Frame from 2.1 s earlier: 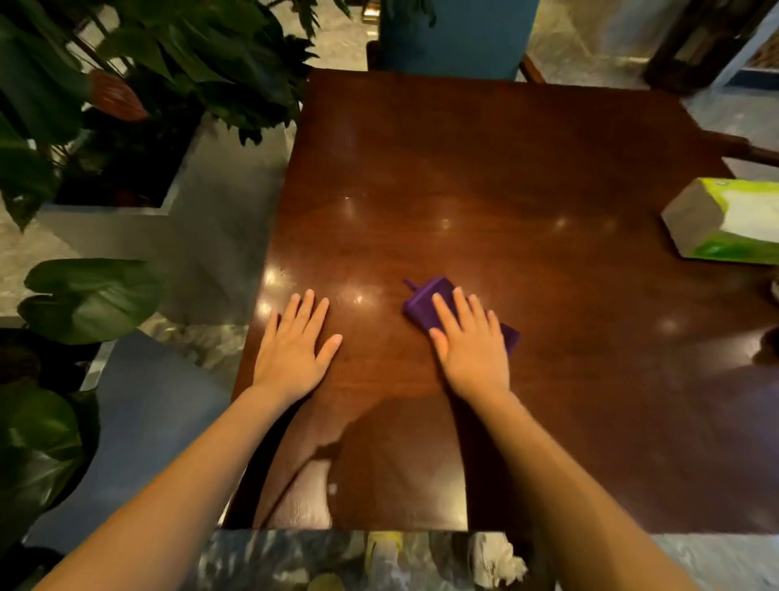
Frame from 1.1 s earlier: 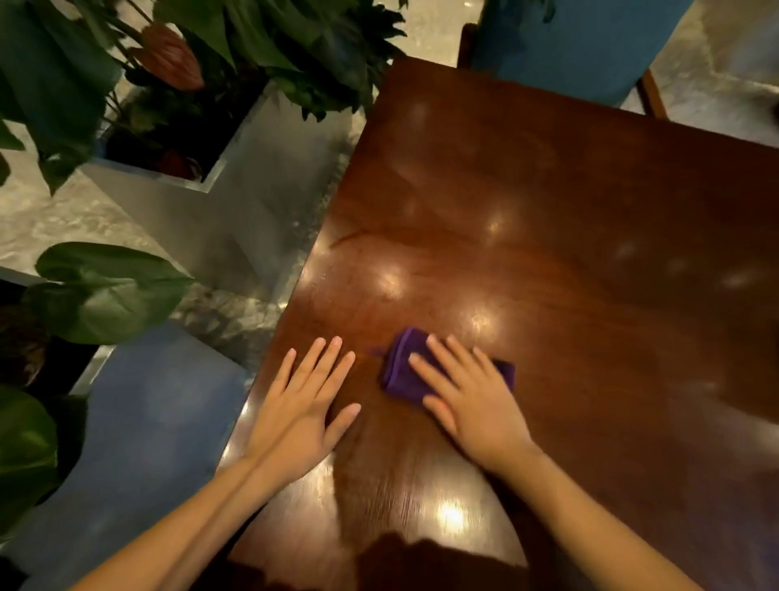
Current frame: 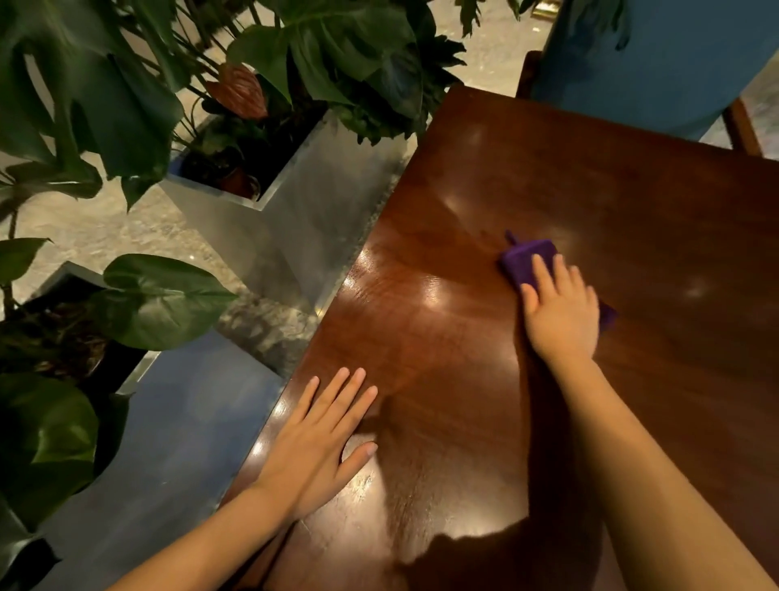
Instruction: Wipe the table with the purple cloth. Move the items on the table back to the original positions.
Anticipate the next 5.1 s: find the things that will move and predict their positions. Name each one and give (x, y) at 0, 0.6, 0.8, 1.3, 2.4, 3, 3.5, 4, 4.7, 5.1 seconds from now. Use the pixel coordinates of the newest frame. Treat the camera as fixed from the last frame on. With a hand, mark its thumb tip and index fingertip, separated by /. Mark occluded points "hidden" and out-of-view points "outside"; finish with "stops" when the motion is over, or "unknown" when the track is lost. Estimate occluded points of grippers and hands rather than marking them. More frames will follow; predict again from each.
purple cloth: (550, 283) (357, 371) (335, 452) (253, 574) outside outside outside outside stops
clear menu stand with black base: (495, 275) (495, 275) (495, 275) (495, 275) (495, 275) (495, 275) (495, 275) outside (742, 422) (713, 381)
white drink bottle with red cap: (476, 246) (476, 246) (476, 246) (476, 246) (476, 246) (476, 246) (476, 246) (476, 246) outside outside
left hand: (374, 439)/(369, 386) (287, 451)/(282, 385) outside/(218, 504) outside/(179, 557) outside outside outside outside outside outside
right hand: (525, 286)/(538, 260) (333, 411)/(331, 370) (301, 511)/(304, 460) outside outside outside outside outside outside outside

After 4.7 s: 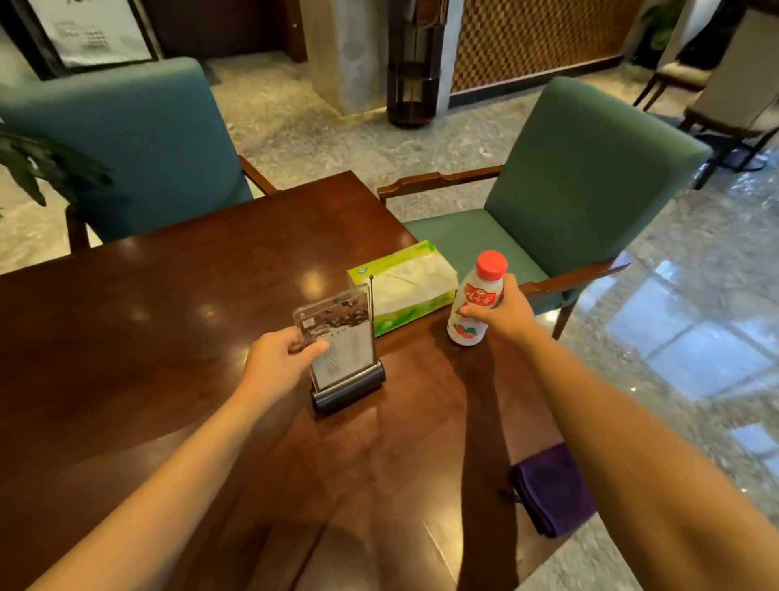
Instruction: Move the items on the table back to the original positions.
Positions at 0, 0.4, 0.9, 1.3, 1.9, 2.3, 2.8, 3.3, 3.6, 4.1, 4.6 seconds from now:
clear menu stand with black base: (342, 347) (278, 370) outside outside outside outside outside stops
white drink bottle with red cap: (477, 300) (450, 323) (239, 436) (20, 468) (22, 382) (21, 390) stops
left hand: (323, 340)/(313, 346) (251, 371)/(249, 367) outside outside outside outside outside (137, 411)/(143, 394) (307, 354)/(293, 316) (365, 371)/(339, 330) (367, 364)/(335, 322)
right hand: (462, 311)/(483, 282) (434, 339)/(447, 293) (214, 492)/(220, 393) outside outside/(10, 356) outside/(7, 365) (41, 420)/(78, 355) (248, 386)/(254, 334) (380, 334)/(370, 266) (414, 309)/(392, 244) (409, 308)/(387, 259)

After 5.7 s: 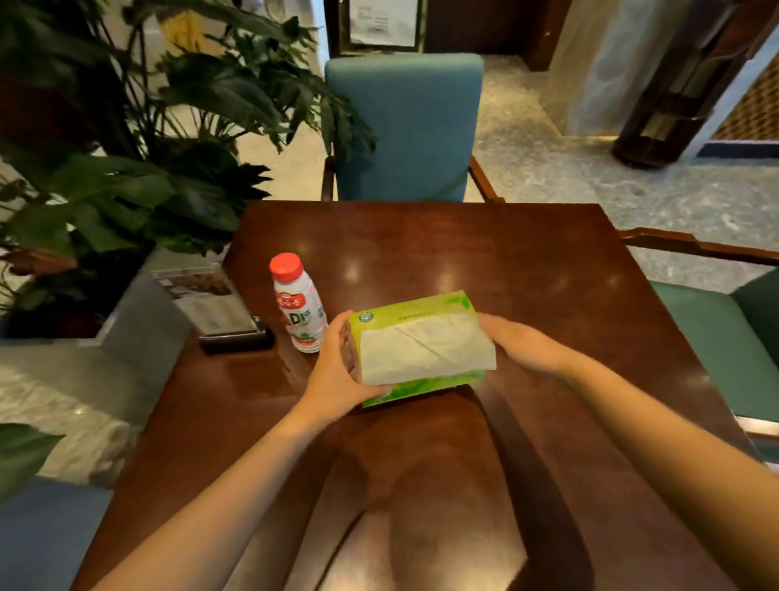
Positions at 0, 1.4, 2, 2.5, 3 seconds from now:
green tissue pack: (417, 349) (411, 327) (409, 326) (414, 323) (421, 327)
left hand: (397, 391)/(357, 315) (383, 348)/(365, 309) (386, 334)/(371, 311) (390, 335)/(370, 307) (402, 351)/(376, 313)
right hand: (475, 321)/(456, 317) (445, 361)/(453, 318) (440, 337)/(452, 316) (455, 341)/(463, 310) (452, 353)/(470, 321)

